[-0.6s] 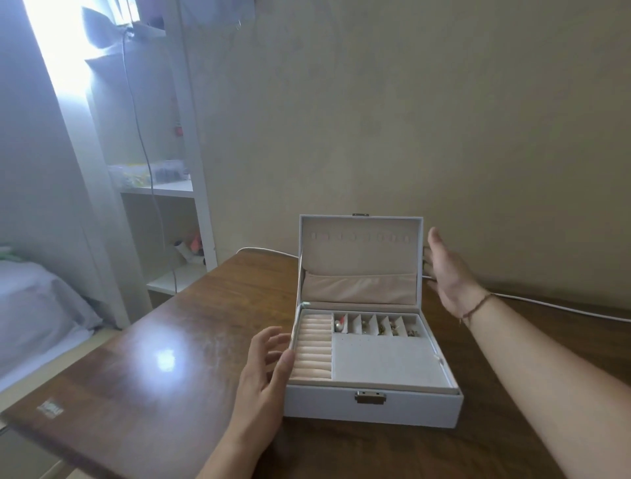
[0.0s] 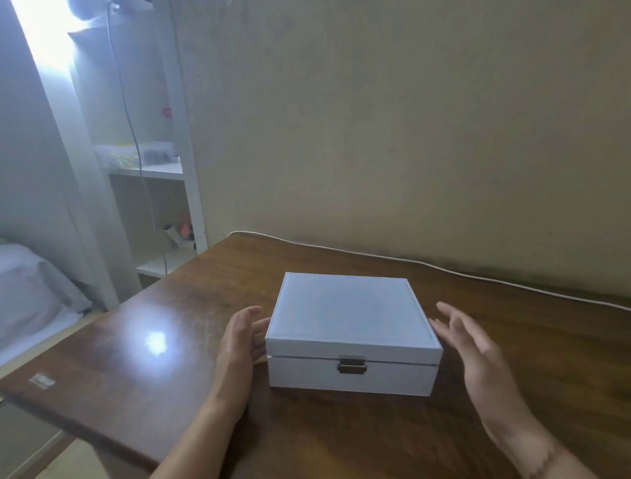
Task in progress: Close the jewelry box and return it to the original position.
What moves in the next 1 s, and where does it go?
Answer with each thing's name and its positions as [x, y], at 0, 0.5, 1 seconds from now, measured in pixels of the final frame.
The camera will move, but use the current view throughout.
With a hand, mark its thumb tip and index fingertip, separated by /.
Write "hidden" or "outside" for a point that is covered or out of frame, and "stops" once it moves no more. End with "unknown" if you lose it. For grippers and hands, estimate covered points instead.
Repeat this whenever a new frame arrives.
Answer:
white jewelry box: [352, 334] [351, 332] [309, 293]
left hand: [250, 313]/[263, 305] [294, 342]/[291, 309] [272, 324]/[250, 275]
right hand: [458, 316]/[431, 297] [394, 387]/[409, 339] [347, 325]/[353, 285]

